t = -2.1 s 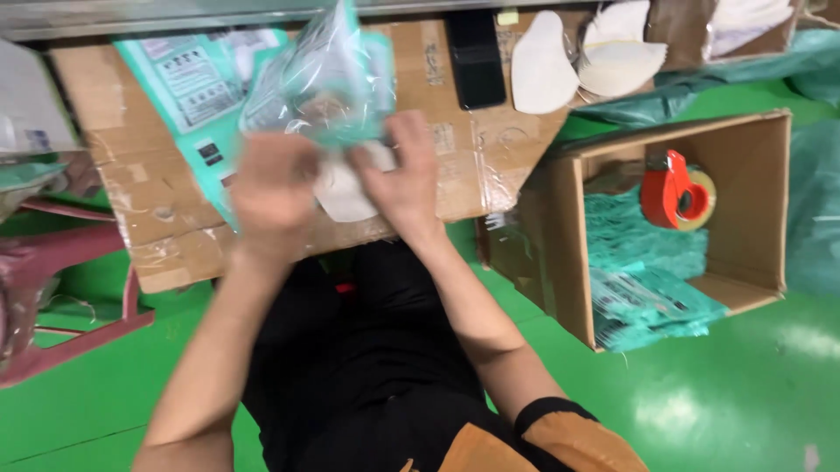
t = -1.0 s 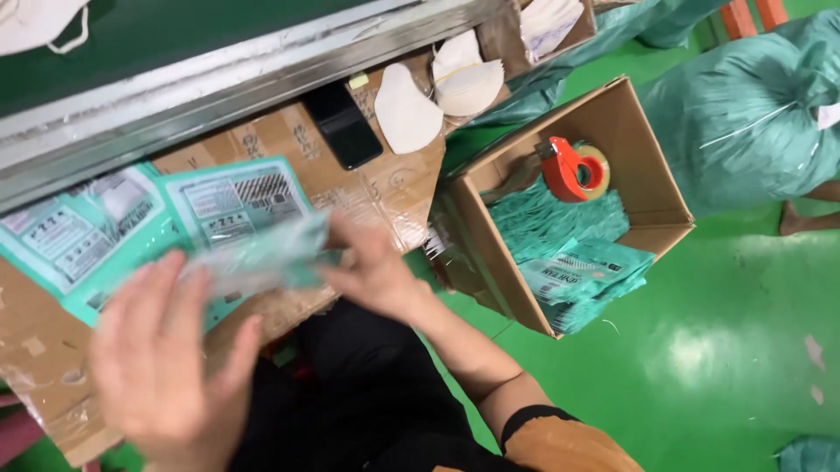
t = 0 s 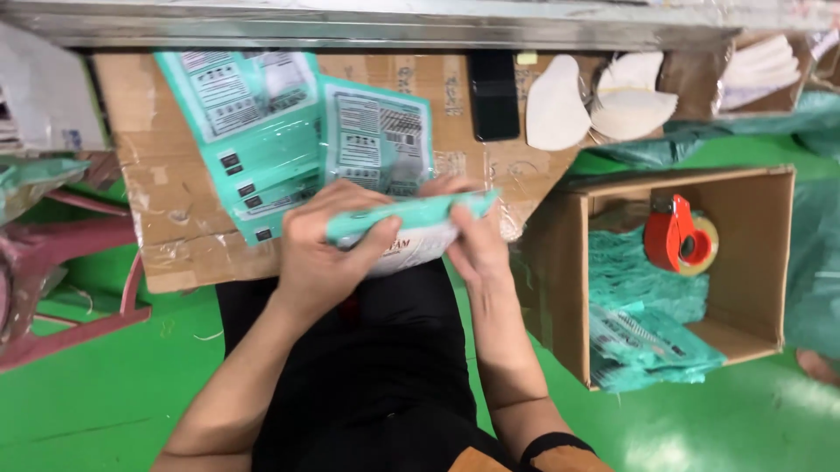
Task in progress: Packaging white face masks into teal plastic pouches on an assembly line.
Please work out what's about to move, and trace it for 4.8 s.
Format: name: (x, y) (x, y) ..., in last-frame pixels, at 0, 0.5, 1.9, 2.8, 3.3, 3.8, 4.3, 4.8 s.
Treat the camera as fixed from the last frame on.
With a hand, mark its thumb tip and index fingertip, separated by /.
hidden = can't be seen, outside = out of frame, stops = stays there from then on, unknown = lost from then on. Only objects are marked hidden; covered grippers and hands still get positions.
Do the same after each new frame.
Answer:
teal plastic pouch: (407, 231) outside outside stops
stack of empty teal pouches: (247, 131) (247, 131) (252, 126) (242, 116) (211, 150) (273, 144) stops
teal plastic pouch: (375, 142) (367, 148) (208, 75) (201, 70) (188, 119) (230, 112) (276, 104) (276, 104)
left hand: (386, 215)/(383, 207) (349, 156)/(291, 97) (197, 100)/(134, 71) (178, 119)/(183, 99) (165, 169)/(170, 166) (218, 154)/(226, 147) (270, 21)/outside outside
right hand: (442, 208)/(444, 209) outside (277, 81)/(290, 24) (286, 100)/(303, 57) (254, 123)/(237, 110) (356, 69)/(351, 37) (420, 108)/(382, 86) (436, 119)/(441, 84)

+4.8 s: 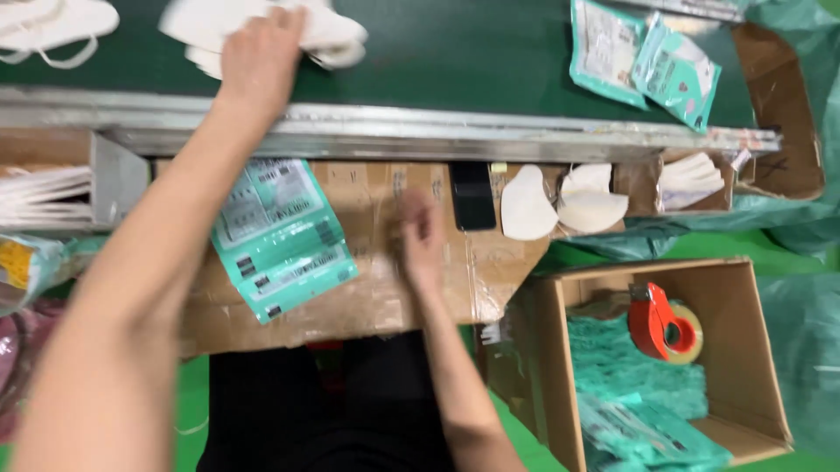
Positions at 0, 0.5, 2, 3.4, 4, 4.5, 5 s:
teal plastic pouch: (266, 203) (266, 203) (235, 205) (327, 224) (329, 279) (329, 321) (503, 48)
stack of white face masks: (262, 33) (424, 243) (319, 241) (365, 213) (382, 291) (357, 334) hidden
left hand: (291, 46)/(296, 14) (405, 294)/(360, 188) (279, 239)/(279, 224) (384, 320)/(389, 313) unknown
right hand: (404, 216)/(410, 189) (417, 266)/(453, 208) (330, 222)/(337, 194) (375, 270)/(373, 253) (421, 271)/(428, 258) (391, 284)/(396, 274) (458, 92)/(477, 82)

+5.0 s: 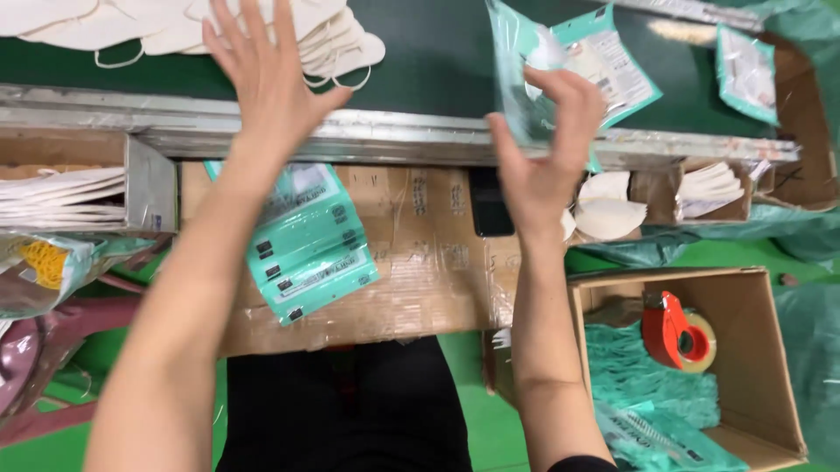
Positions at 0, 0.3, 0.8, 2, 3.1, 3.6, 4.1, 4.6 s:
teal plastic pouch: (528, 76) (530, 107) (530, 107) (530, 107) (530, 107) hidden hidden hidden
stack of white face masks: (308, 33) (330, 65) (440, 254) (356, 233) (331, 243) (313, 265) (297, 284) (340, 334)
teal plastic pouch: (291, 199) (291, 199) (291, 199) (237, 202) (315, 225) (409, 259) (359, 302) (400, 312)
left hand: (345, 92)/outside (335, 84)/(349, 58) (433, 302)/(405, 209) (286, 219)/(290, 214) (316, 263)/(299, 236) (357, 320)/(360, 283) (234, 263)/(242, 245) (285, 308)/(291, 292)
right hand: (502, 119)/(522, 111) (451, 193)/(466, 161) (433, 283)/(464, 227) (386, 219)/(381, 205) (365, 275)/(362, 253) (400, 291)/(410, 259) (424, 290)/(424, 281) (406, 294)/(407, 291)

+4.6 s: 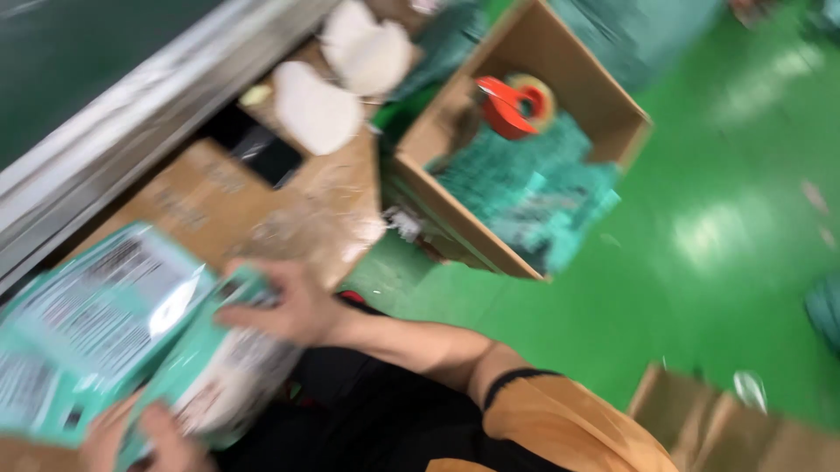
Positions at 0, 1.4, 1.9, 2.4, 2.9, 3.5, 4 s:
teal plastic pouch: (112, 304) (112, 304) (112, 304) (112, 304) (68, 339) (119, 325) (121, 354)
stack of white face masks: hidden (255, 247) (278, 234) (310, 220) (260, 265) (224, 347) (225, 354)
left hand: (164, 407)/(155, 390) (289, 282)/(177, 221) (300, 269)/(207, 218) (267, 285)/(216, 251) (194, 337)/(187, 325) (234, 357)/(206, 326) (241, 351)/(198, 335)
right hand: (227, 324)/(230, 317) (272, 274)/(256, 177) (284, 268)/(294, 168) (344, 209)/(348, 191) (281, 245)/(276, 218) (233, 316)/(227, 300) (230, 328)/(226, 299)

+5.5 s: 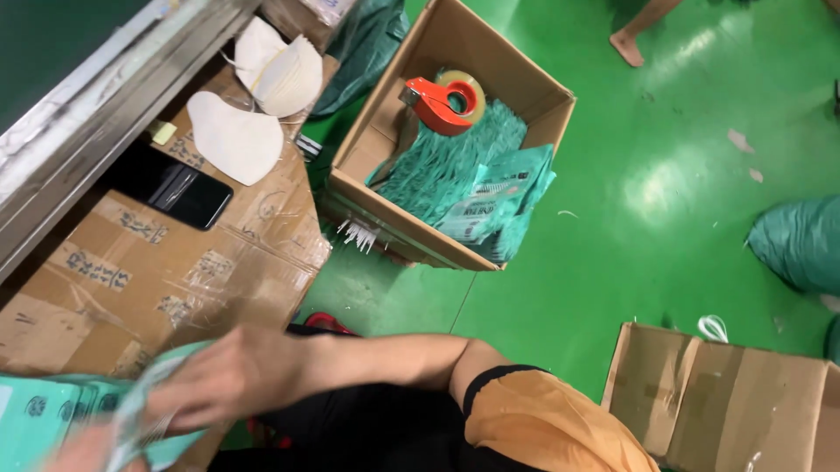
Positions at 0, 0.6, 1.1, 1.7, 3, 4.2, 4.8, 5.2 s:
stack of empty teal pouches: (46, 420) (46, 420) (46, 420) (46, 420) (46, 420) outside outside outside
teal plastic pouch: (157, 406) (187, 399) (180, 406) (175, 446) outside stops
stack of white face masks: hidden (191, 426) (223, 408) hidden hidden hidden hidden hidden
left hand: (105, 437)/(98, 417) (41, 425)/(36, 415) (159, 432)/(146, 427) (161, 456)/(142, 468) outside outside outside outside
right hand: (178, 420)/(153, 400) (180, 357)/(183, 357) (213, 350)/(205, 335) (204, 406)/(189, 403) (78, 157)/(75, 146) (30, 377)/(13, 326) (101, 311)/(74, 296) (96, 311)/(63, 307)

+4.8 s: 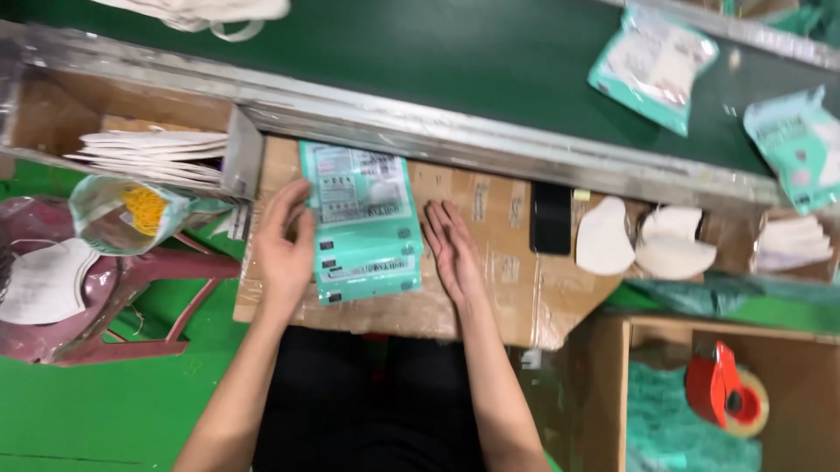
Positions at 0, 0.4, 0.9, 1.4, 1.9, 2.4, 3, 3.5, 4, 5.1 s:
stack of white face masks: (210, 10) outside (519, 270) (492, 273) (495, 270) (482, 240) (400, 266) (408, 271) (437, 223) (416, 329)
teal plastic pouch: (358, 194) (358, 194) (358, 194) (358, 194) (358, 194) (339, 189) (328, 222) (366, 213) (409, 226) (411, 322)
left hand: (309, 213)/(302, 181) (354, 48)/outside (494, 277)/(529, 256) (482, 303)/(471, 221) (474, 284)/(470, 240) (354, 228)/(357, 218) (361, 236)/(360, 230) (375, 261)/(357, 226) (423, 303)/(421, 278) (391, 293)/(388, 287)
right hand: (451, 226)/(444, 203) (456, 225)/(439, 203) (502, 280)/(529, 239) (483, 292)/(528, 242) (508, 292)/(516, 269) (513, 247)/(505, 239) (414, 249)/(415, 243) (434, 257)/(443, 257) (444, 268)/(443, 254) (477, 284)/(479, 280)

